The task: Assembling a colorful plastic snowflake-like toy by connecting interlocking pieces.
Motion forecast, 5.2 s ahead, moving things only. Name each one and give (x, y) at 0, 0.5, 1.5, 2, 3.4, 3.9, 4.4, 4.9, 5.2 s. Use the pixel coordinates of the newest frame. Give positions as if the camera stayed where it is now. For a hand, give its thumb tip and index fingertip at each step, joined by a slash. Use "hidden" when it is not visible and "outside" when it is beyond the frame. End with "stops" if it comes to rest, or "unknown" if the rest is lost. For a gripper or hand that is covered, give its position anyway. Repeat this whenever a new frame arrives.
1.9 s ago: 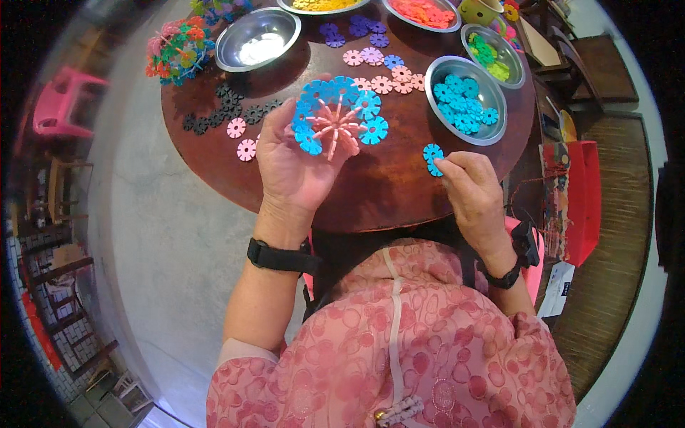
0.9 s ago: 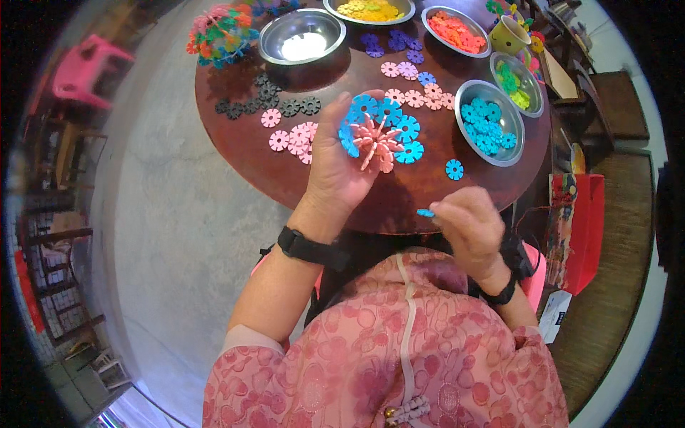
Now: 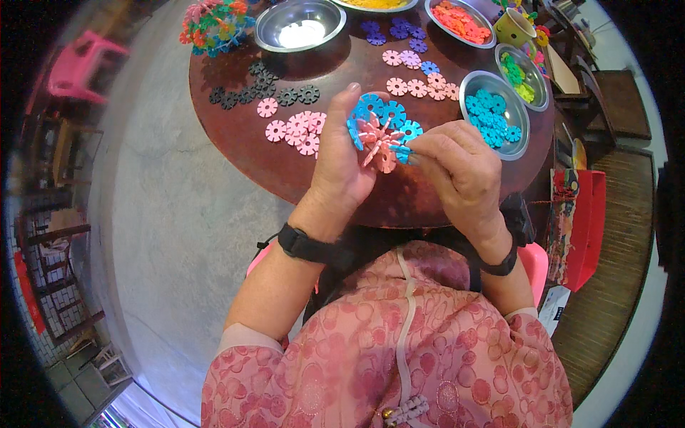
blue and pink snowflake assembly: (382, 133) (380, 134) (384, 138) (388, 129) (391, 119) (393, 119) (390, 119) (395, 127) (393, 137)
blue snowflake piece: (401, 150) (400, 153) (394, 172) (405, 164) hidden hidden hidden hidden hidden
blue snowflake piece: (458, 163) (458, 163) (458, 163) (458, 163) (444, 186) (403, 130) (412, 140) (410, 148) (397, 171)
left hand: (347, 81)/(392, 95) (339, 83)/(381, 95) (352, 93)/(387, 98) (341, 83)/(387, 85) (344, 76)/(395, 95) (354, 77)/(386, 99) (343, 80)/(389, 92) (353, 83)/(396, 106) (353, 98)/(389, 112)
right hand: (415, 152)/(418, 143) (414, 157)/(418, 148) (413, 178)/(416, 172) (426, 166)/(425, 161) (451, 192)/(450, 181) (420, 136)/(419, 126) (425, 143)/(428, 134) (422, 150)/(428, 141) (414, 179)/(419, 179)

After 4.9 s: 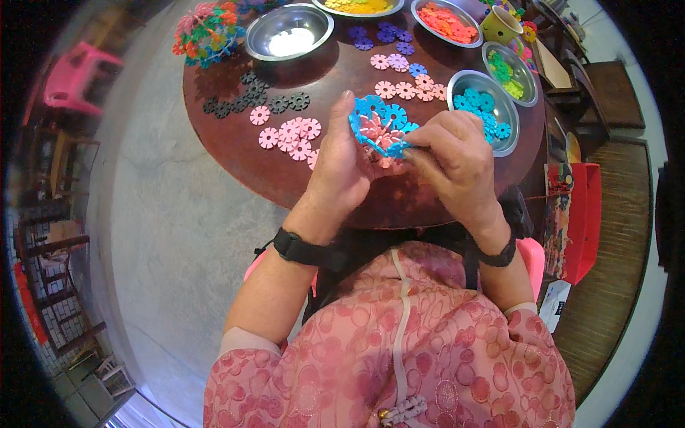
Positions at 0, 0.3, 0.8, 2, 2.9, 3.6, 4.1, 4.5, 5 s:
blue and pink snowflake assembly: (383, 128) (382, 139) (383, 141) (406, 157) (417, 179) (421, 190) (402, 155) (400, 172) (403, 185)
blue snowflake piece: (398, 149) (386, 172) (384, 177) hidden hidden hidden hidden hidden hidden
left hand: (340, 88)/(384, 109) (341, 102)/(377, 115) (342, 101)/(379, 110) (382, 102)/(417, 117) (397, 161)/(392, 156) (407, 166)/(406, 159) (375, 131)/(376, 134) (382, 142)/(374, 141) (397, 156)/(392, 152)
right hand: (410, 150)/(415, 141) (404, 179)/(408, 178) (402, 188)/(408, 187) (429, 159)/(432, 139) (430, 160)/(427, 155) (428, 165)/(431, 167) (434, 154)/(430, 143) (429, 160)/(423, 157) (419, 171)/(416, 156)

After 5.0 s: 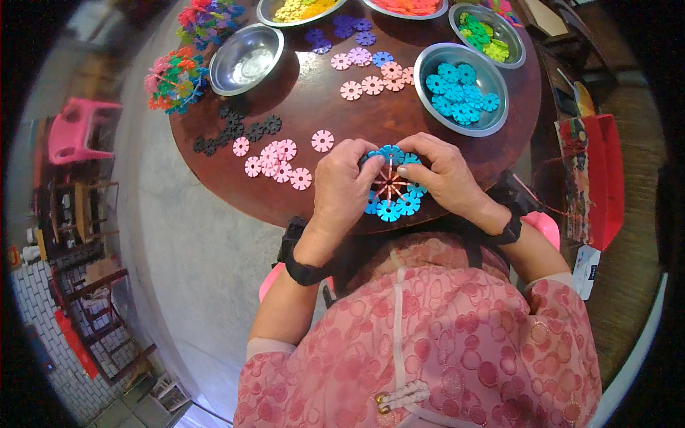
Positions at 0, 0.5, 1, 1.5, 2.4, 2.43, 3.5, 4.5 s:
blue and pink snowflake assembly: (391, 183) (394, 185) (391, 179) (387, 175) (397, 185) (397, 185) (400, 194) (377, 150)
left hand: (379, 155)/(375, 151) (378, 158)/(375, 151) (366, 160)/(367, 153) (365, 147)/(350, 131) (376, 164)/(370, 161) (375, 165)/(369, 161) (378, 165)/(369, 168) (344, 135)/(341, 126)
right hand: (404, 166)/(399, 150) (408, 166)/(403, 154) (410, 157)/(406, 132) (412, 158)/(408, 144) (416, 160)/(413, 152) (415, 160)/(412, 152) (415, 163)/(412, 157) (414, 153)/(408, 127)

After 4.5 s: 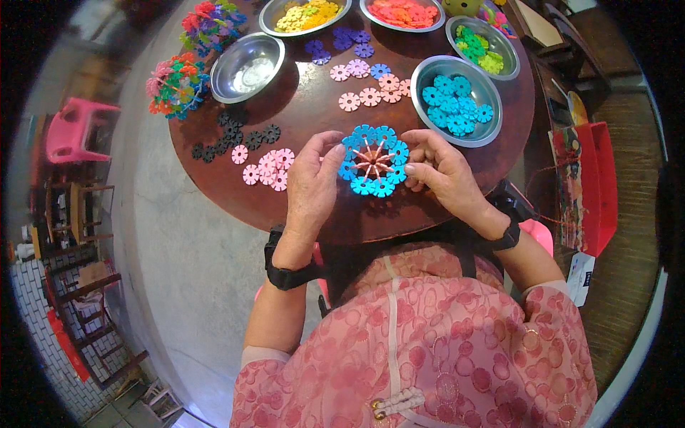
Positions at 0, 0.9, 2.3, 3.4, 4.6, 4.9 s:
blue and pink snowflake assembly: (374, 162) (373, 164) (339, 142) (326, 146) (309, 134) (308, 137)
left hand: (341, 146)/(339, 137) (343, 156)/(339, 152) (337, 141)/(343, 119) (286, 128)/(322, 115) (280, 129)/(300, 110) (280, 131)/(301, 113)
right hand: (409, 165)/(404, 139) (403, 166)/(399, 141) (504, 87)/(505, 74) (488, 102)/(486, 80) (488, 98)/(485, 76) (486, 100)/(483, 75)

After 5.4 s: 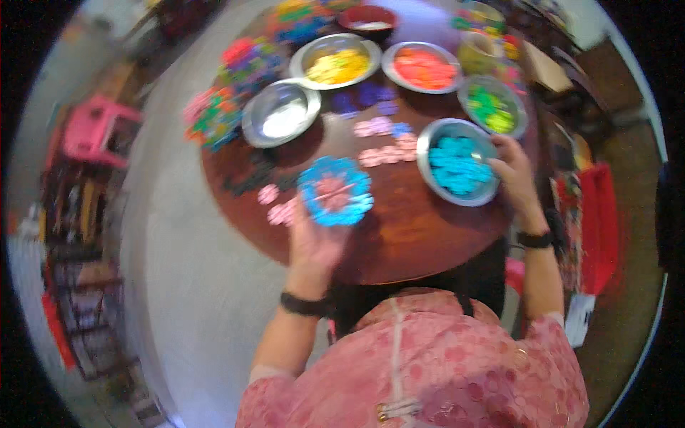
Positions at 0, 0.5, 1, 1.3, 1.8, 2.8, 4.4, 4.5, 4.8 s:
blue and pink snowflake assembly: (335, 192) (335, 196) (335, 194) (319, 190) (324, 188) (291, 180) (319, 178) (311, 177) (314, 174)
steel bowl of yellow pieces: (335, 62) (335, 62) (335, 62) (335, 62) (334, 61) (393, 192) (393, 201) stops
golden yellow snowflake piece: hidden hidden hidden hidden hidden hidden (429, 171) (436, 168) (445, 159)
left hand: (307, 181)/(322, 180) (302, 185)/(328, 172) (306, 180)/(327, 168) (290, 180)/(313, 162) (292, 177)/(312, 158) (256, 178)/(274, 156) (278, 180)/(319, 155) (266, 182)/(307, 153) (264, 180)/(307, 151)
right hand: (491, 157)/(490, 134) (485, 160)/(484, 138) (504, 152)/(510, 131) (477, 104)/(472, 85) (350, 83)/(345, 81) (432, 232)/(435, 231) (435, 172)/(432, 167) (441, 166)/(438, 161) (455, 153)/(448, 147)

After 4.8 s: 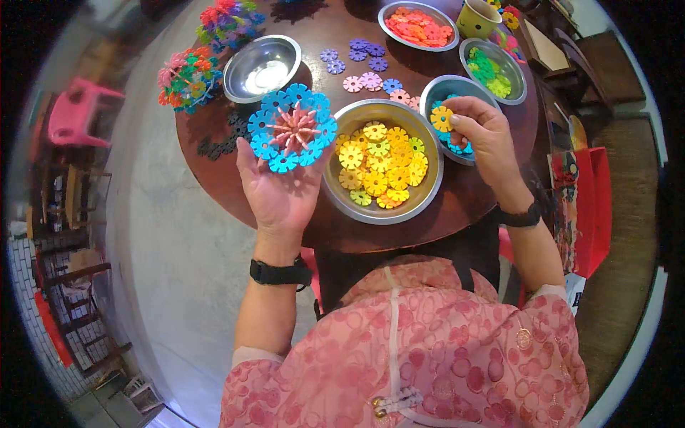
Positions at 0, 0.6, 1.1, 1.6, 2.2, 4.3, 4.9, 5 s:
blue and pink snowflake assembly: (292, 128) (343, 147) (290, 132) (288, 129) (289, 131) (289, 134) (305, 131) (301, 132)
golden yellow snowflake piece: (441, 119) (429, 140) hidden hidden hidden hidden hidden hidden
yellow-green snowflake piece: hidden hidden hidden hidden hidden (392, 128) (412, 112) hidden
left hand: (235, 134)/(286, 104) (285, 136)/(334, 117) (232, 138)/(282, 105) (234, 137)/(283, 105) (236, 135)/(283, 109) (241, 137)/(281, 112) (265, 128)/(298, 112) (261, 130)/(295, 112)
right hand: (452, 113)/(444, 107) (438, 140)/(430, 126) (397, 150)/(399, 146) (389, 141)/(379, 132) (393, 140)/(388, 129) (413, 139)/(400, 134) (416, 121)/(404, 115) (418, 131)/(410, 124)

